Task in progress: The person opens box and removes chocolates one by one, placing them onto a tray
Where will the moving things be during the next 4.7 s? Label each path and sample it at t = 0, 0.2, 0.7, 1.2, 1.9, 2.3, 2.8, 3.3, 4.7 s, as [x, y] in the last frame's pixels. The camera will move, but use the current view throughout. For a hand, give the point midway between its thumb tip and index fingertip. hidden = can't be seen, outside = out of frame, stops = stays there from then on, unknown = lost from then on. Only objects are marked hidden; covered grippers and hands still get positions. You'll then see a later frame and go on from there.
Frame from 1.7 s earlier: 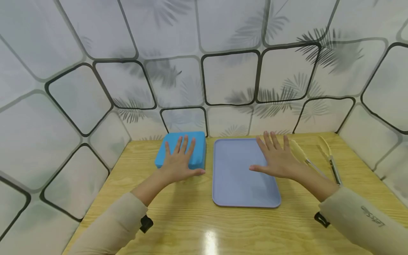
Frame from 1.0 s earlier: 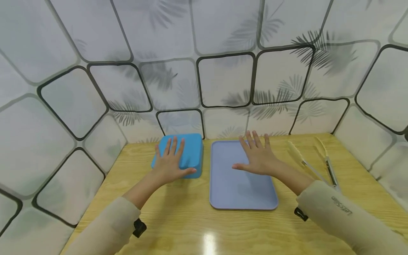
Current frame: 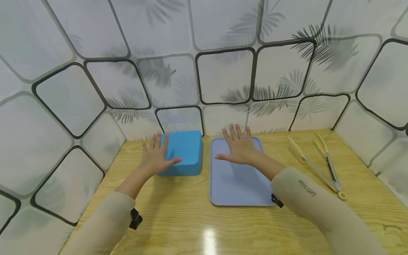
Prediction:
blue box lid: [178, 147] [178, 147] [178, 147] [178, 147] [178, 147] [179, 147] [178, 147] [177, 146] [172, 156]
left hand: [174, 145] [169, 143] [163, 142] [158, 140] [161, 145] [161, 148] [159, 149] [158, 148] [149, 158]
right hand: [219, 142] [216, 141] [212, 137] [207, 136] [198, 143] [195, 147] [196, 145] [196, 143] [195, 160]

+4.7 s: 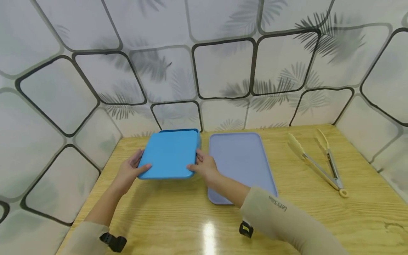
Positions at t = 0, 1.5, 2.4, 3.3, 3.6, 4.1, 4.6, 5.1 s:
blue box lid: [169, 154] [162, 190] [164, 196] [170, 196] stops
left hand: [145, 156] [137, 192] [141, 198] [149, 199] [150, 199] [150, 194] [156, 171] [159, 161]
right hand: [192, 158] [190, 196] [191, 201] [197, 201] [193, 201] [193, 192] [194, 171] [199, 165]

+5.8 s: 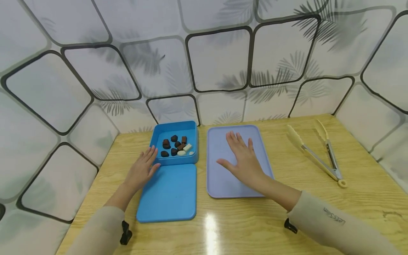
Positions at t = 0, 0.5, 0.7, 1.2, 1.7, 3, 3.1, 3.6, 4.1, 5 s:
yellow-tipped metal tongs: [317, 149] [317, 149] [317, 149] [317, 149] [317, 149] [317, 149] [317, 149] [310, 146] [310, 145] [309, 142]
right hand: [222, 147] [249, 140] [259, 141] [282, 139] [308, 135] [323, 147] [322, 147] [317, 148] stops

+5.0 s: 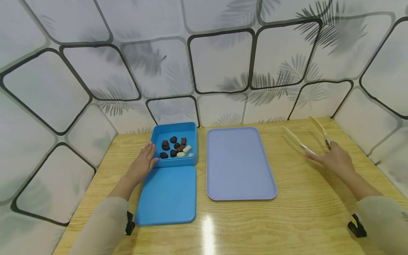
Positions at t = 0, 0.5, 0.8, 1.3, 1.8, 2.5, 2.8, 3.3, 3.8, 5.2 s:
yellow-tipped metal tongs: [316, 146] [306, 143] [304, 140] [294, 138] [273, 140] [253, 142] [250, 150] [240, 153] [230, 144] [184, 136]
right hand: [317, 151] [307, 148] [304, 145] [295, 146] [275, 143] [257, 144] [253, 151] [242, 156] [232, 147] [190, 142]

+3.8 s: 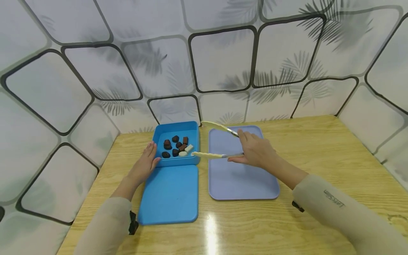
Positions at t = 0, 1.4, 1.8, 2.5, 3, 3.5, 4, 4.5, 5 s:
yellow-tipped metal tongs: [231, 145] [187, 136] [184, 140] [181, 143] [181, 142] [189, 144] [197, 143] [213, 141] [232, 139]
brown chocolate piece: [167, 142] [167, 142] [167, 142] [165, 143] [167, 143] [169, 142] [172, 143] [188, 140] [207, 137]
right hand: [234, 146] [192, 141] [189, 146] [187, 149] [187, 147] [198, 149] [202, 146] [220, 144] [239, 142]

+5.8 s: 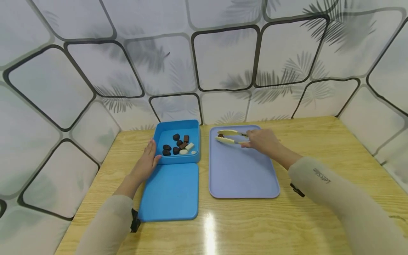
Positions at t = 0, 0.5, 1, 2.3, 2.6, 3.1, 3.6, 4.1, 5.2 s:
yellow-tipped metal tongs: [240, 138] [242, 138] [241, 133] [217, 128] [210, 128] [200, 128] [192, 133] [187, 137] [191, 135]
right hand: [248, 144] [248, 144] [249, 140] [221, 132] [215, 133] [204, 135] [196, 141] [191, 143] [197, 142]

